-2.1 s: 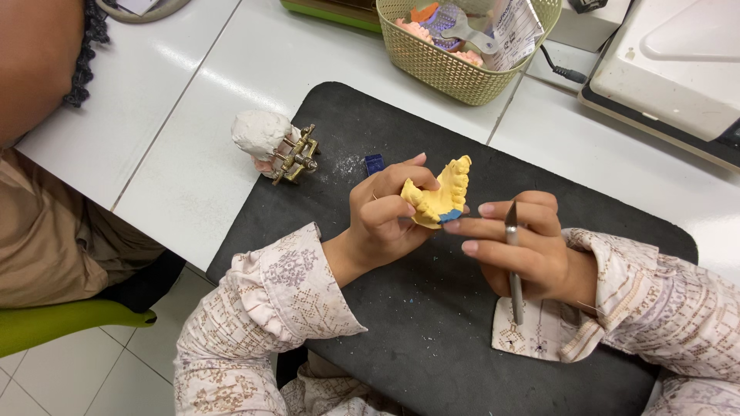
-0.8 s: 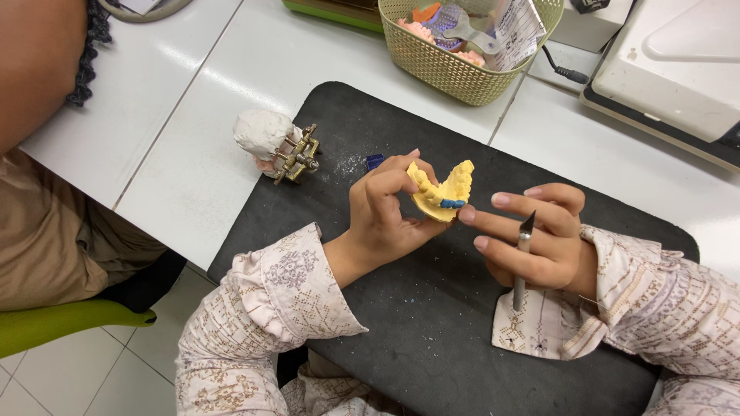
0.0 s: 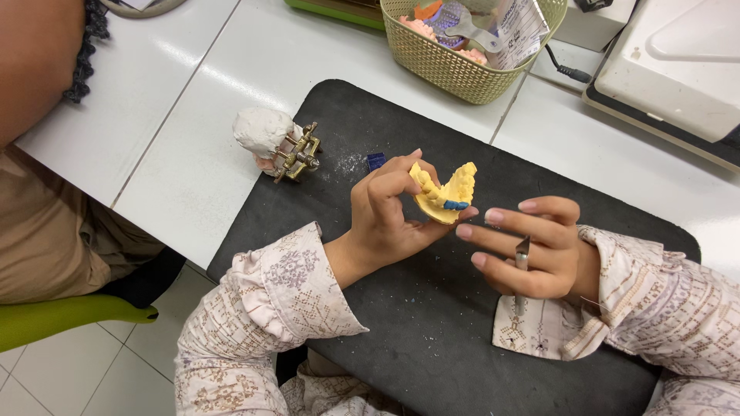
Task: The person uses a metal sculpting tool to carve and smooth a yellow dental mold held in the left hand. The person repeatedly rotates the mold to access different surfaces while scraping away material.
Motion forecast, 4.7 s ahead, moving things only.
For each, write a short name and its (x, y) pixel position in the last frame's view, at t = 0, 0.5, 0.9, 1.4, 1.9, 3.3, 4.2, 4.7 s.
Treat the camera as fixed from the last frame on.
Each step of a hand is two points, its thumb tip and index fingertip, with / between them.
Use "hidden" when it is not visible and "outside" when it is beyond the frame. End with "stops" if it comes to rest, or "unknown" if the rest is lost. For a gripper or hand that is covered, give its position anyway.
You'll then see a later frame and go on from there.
metal sculpting tool: (521, 272) (520, 266) (519, 266) (510, 264) (514, 268) (527, 286) stops
left hand: (474, 217)/(418, 182) (471, 213)/(419, 180) (473, 216)/(418, 183) (470, 210)/(415, 181) (471, 218)/(420, 177) (472, 222)/(455, 166) (470, 220)/(461, 170) (469, 218)/(462, 173)
right hand: (480, 250)/(480, 256) (483, 244)/(479, 250) (482, 246)/(482, 252) (473, 244)/(472, 247) (473, 270)/(475, 271) (488, 260)/(495, 251) (488, 260)/(497, 251) (484, 263)/(491, 255)

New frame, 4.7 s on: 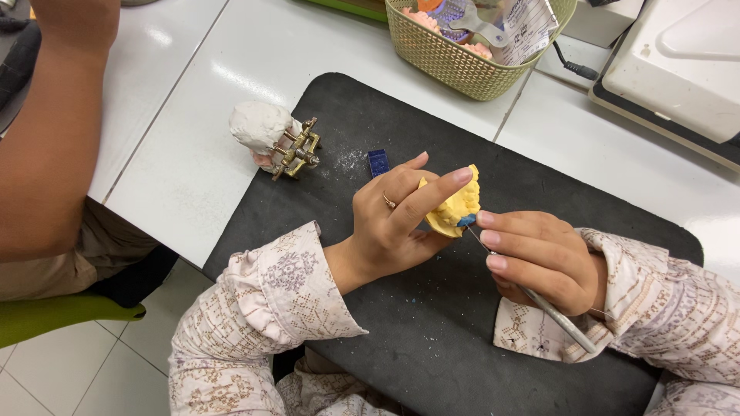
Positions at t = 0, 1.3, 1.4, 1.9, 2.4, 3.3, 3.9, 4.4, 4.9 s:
yellow dental mold with blue wax: (454, 205) (454, 205) (455, 205) (454, 206) (455, 206) (455, 208) (455, 208) (455, 210) (469, 218)
metal sculpting tool: (528, 288) (528, 288) (528, 288) (528, 289) (530, 289) (532, 290) (530, 290) (529, 296) (543, 254)
left hand: (471, 218)/(466, 173) (474, 220)/(465, 174) (473, 220)/(467, 174) (473, 221)/(467, 175) (475, 222)/(467, 176) (475, 226)/(470, 180) (474, 225)/(468, 180) (475, 228)/(466, 181) (479, 240)/(494, 189)
right hand: (487, 263)/(494, 255) (488, 262)/(496, 254) (488, 263)/(494, 255) (488, 265)/(496, 255) (493, 265)/(499, 255) (492, 263)/(500, 255) (494, 263)/(500, 255) (487, 274)/(492, 260) (477, 254)/(506, 224)

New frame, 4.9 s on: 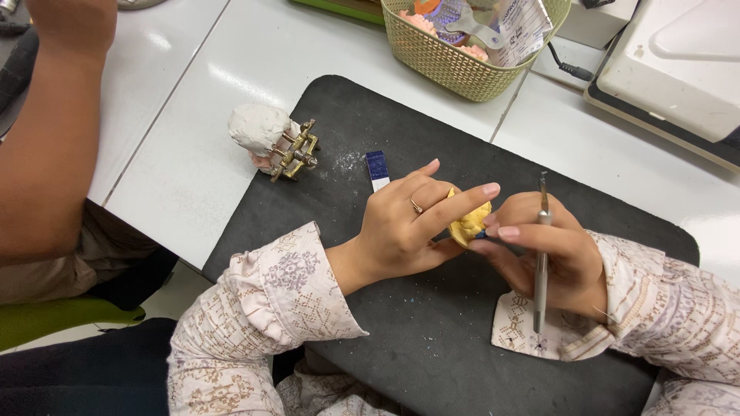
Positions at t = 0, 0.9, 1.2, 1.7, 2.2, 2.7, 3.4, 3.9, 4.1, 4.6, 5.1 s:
metal sculpting tool: (542, 254) (581, 296) (551, 305) (544, 307) (546, 310) (547, 306) (549, 304) (550, 303) (548, 302) stops
left hand: (479, 240)/(493, 189) (485, 252)/(479, 178) (482, 249)/(471, 185) (479, 241)/(467, 190) stops
right hand: (476, 254)/(505, 224) (515, 268)/(513, 246) (496, 279)/(509, 265) (487, 275)/(498, 264) (491, 280)/(499, 268) (493, 278)/(505, 265) (493, 278)/(503, 265) (497, 275)/(508, 264) (497, 274)/(508, 263) (491, 275)/(503, 262) (489, 275)/(501, 261)

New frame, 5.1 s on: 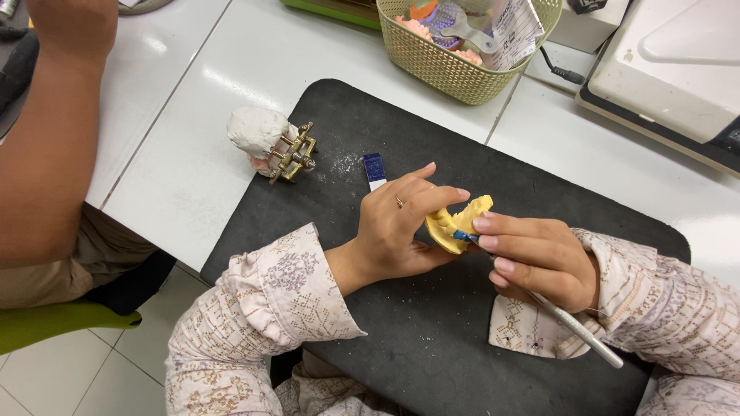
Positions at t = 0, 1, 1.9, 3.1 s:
yellow dental mold with blue wax: (457, 225) (454, 222) (456, 232) (429, 282)
metal sculpting tool: (540, 299) (539, 306) (544, 308) (546, 332)
left hand: (475, 242)/(461, 190) (471, 233)/(463, 191) (481, 255)/(464, 186) (431, 307)/(454, 250)
right hand: (486, 275)/(497, 261) (485, 277)/(493, 266) (494, 284)/(505, 270) (485, 319)/(490, 302)

